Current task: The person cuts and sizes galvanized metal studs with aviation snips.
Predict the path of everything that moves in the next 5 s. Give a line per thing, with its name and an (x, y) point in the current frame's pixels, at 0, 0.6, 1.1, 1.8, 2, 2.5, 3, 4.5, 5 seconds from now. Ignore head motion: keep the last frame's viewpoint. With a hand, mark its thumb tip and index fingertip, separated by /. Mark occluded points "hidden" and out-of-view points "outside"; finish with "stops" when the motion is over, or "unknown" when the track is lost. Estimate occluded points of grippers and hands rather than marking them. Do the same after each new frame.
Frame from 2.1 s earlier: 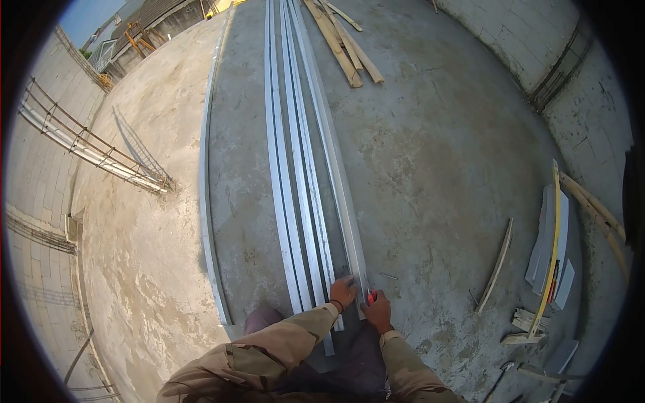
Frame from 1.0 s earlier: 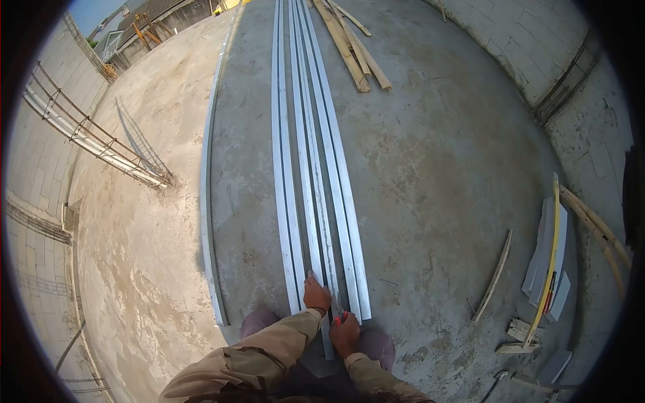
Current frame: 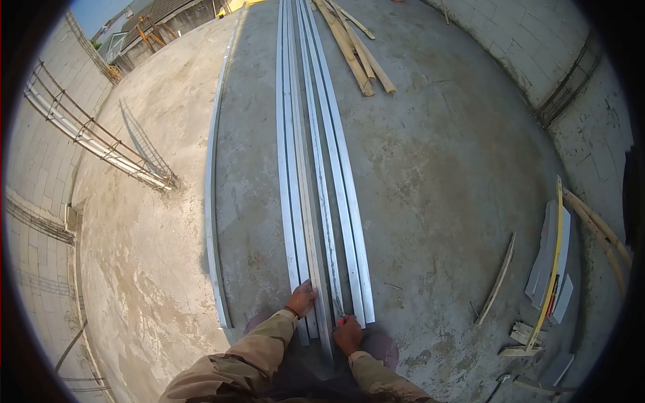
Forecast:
red-handled aviation snips: (344, 317) (373, 293) (366, 285) (389, 308) (393, 384) outside outside outside outside
galvanized metal stud: (346, 164) (346, 164) (346, 164) (345, 171) (336, 178) (272, 71) (351, 89) (351, 89) (295, 66)
longer galvanized metal stud: (305, 181) (317, 178) (346, 396) stops
left hand: (317, 288)/(318, 279) (333, 294)/(329, 288) (298, 307)/(298, 302) (306, 327)/(312, 316) (349, 339)/(376, 311) outside (418, 259)/(461, 244) (511, 342)/(492, 276) outside/(553, 282)
right hand: (336, 327)/(348, 320) (363, 302)/(380, 292) (359, 300)/(373, 289) (377, 324)/(376, 315) (380, 396)/(374, 377) outside outside outside outside

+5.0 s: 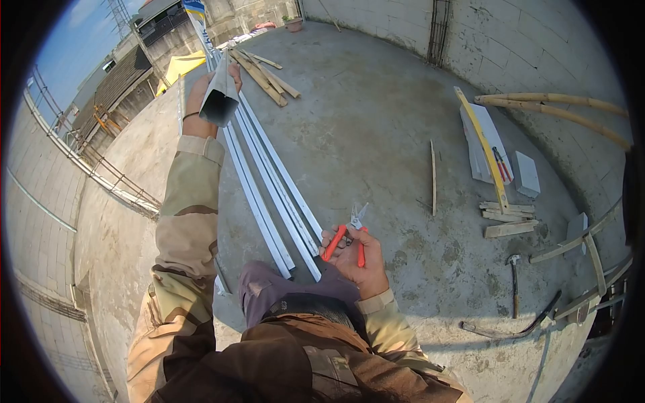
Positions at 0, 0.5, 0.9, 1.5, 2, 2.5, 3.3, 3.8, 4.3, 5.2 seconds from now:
red-handled aviation snips: (352, 232) (350, 230) (350, 232) (346, 235) (277, 180) (217, 216) (194, 205) (100, 201) hidden hidden
galvanized metal stud: (221, 89) (229, 94) (234, 91) (233, 123) (200, 164) (178, 244) (201, 221) (160, 176) hidden hidden
left hand: (212, 67)/(231, 60) (227, 80)/(232, 78) (223, 76)/(228, 75) (203, 109)/(230, 107) (184, 180)/(194, 185) (169, 343)/(185, 335) outside outside unknown
right hand: (352, 230)/(338, 228) (350, 229)/(337, 228) (351, 230)/(337, 229) (347, 231)/(334, 231) (267, 195)/(276, 171) (209, 231)/(216, 219) (184, 194)/(187, 198) (88, 197)/(94, 200) unknown

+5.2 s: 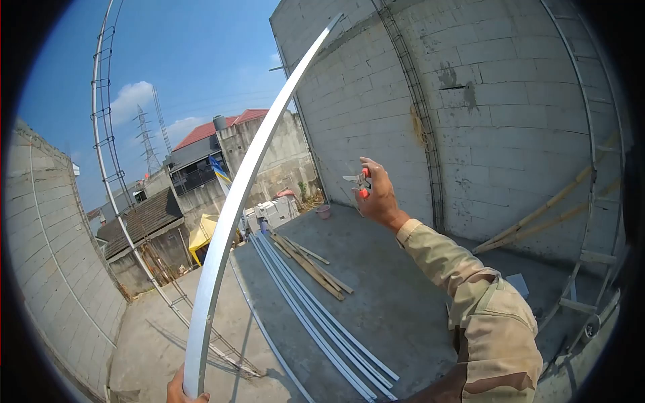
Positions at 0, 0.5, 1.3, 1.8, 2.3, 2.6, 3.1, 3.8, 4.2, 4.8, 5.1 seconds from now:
red-handled aviation snips: (363, 180) (375, 148) hidden hidden hidden hidden hidden (558, 234) (322, 247) outside outside
galvanized metal stud: (237, 196) (339, 218) (310, 290) (278, 364) outside hidden hidden (537, 228) (332, 274) (319, 309) (317, 317)
left hand: (206, 394)/(190, 363) outside/(186, 381) unknown
right hand: (360, 189)/(364, 167) (355, 147)/(375, 123) unknown

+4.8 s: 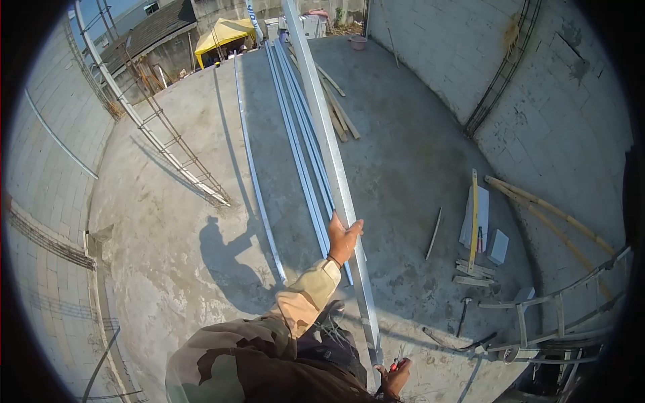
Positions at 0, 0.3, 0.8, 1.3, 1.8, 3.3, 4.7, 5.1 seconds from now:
red-handled aviation snips: (395, 366) (389, 362) (366, 314) (345, 266) (326, 226) (434, 288) (334, 289) (332, 287)
galvanized metal stud: (334, 166) (322, 169) (290, 161) (290, 146) (292, 144) (330, 213) (321, 255) (319, 259)
left hand: (362, 222)/(353, 213) (351, 224)/(345, 217) (307, 186)/(306, 184) (297, 153)/(299, 157) (295, 153)/(298, 155) (340, 225)/(341, 227) (319, 248)/(322, 249) (318, 251)/(320, 252)
right hand: (374, 364)/(401, 362) (366, 360)/(387, 358) (357, 322)/(372, 320) (347, 299)/(357, 298) (322, 229)/(332, 223) (427, 284)/(428, 285) (330, 292)/(329, 292) (328, 288)/(328, 290)

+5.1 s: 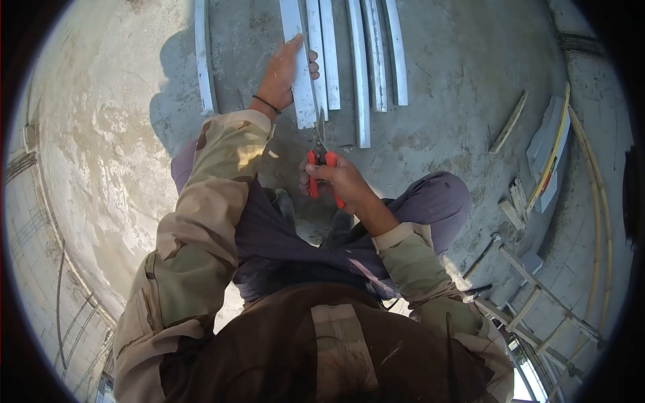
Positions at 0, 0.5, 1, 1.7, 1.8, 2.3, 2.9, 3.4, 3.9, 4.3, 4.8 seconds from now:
left hand: (301, 38)/(307, 44) (301, 40)/(311, 47) (302, 42)/(309, 48) (301, 43)/(308, 50) (300, 43)/(308, 50) (301, 44)/(308, 50) (317, 55)/(294, 50) (316, 60)/(287, 52) stops

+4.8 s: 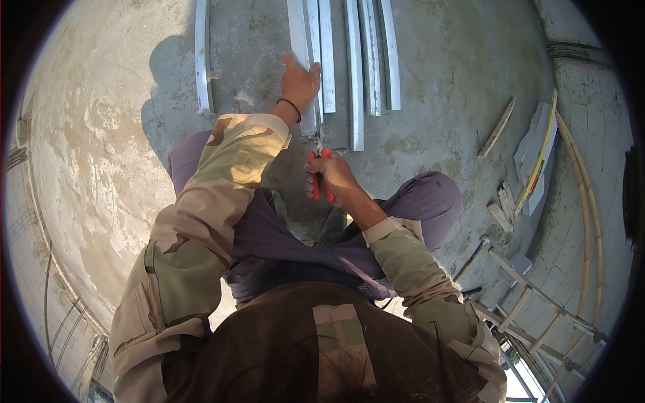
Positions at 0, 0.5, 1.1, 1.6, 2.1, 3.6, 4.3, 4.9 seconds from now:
red-handled aviation snips: (319, 156) (319, 160) (322, 168) (323, 158) (324, 159) (326, 154) (326, 155) (348, 182)
galvanized metal stud: (300, 58) (302, 56) (311, 48) (307, 52) (305, 53) (310, 54) (308, 53) (318, 40)
left hand: (319, 66)/(290, 56) (319, 64)/(295, 58) (322, 49)/(304, 57) (324, 57)/(296, 54) (321, 57)/(294, 54) (326, 59)/(301, 58) (324, 61)/(298, 58) (335, 47)/(311, 50)
right hand: (307, 167)/(311, 166) (304, 169)/(305, 165) (311, 183)/(310, 171) (314, 172)/(312, 162) (319, 177)/(315, 168) (317, 167)/(317, 163) (316, 168)/(320, 167) (343, 200)/(345, 189)

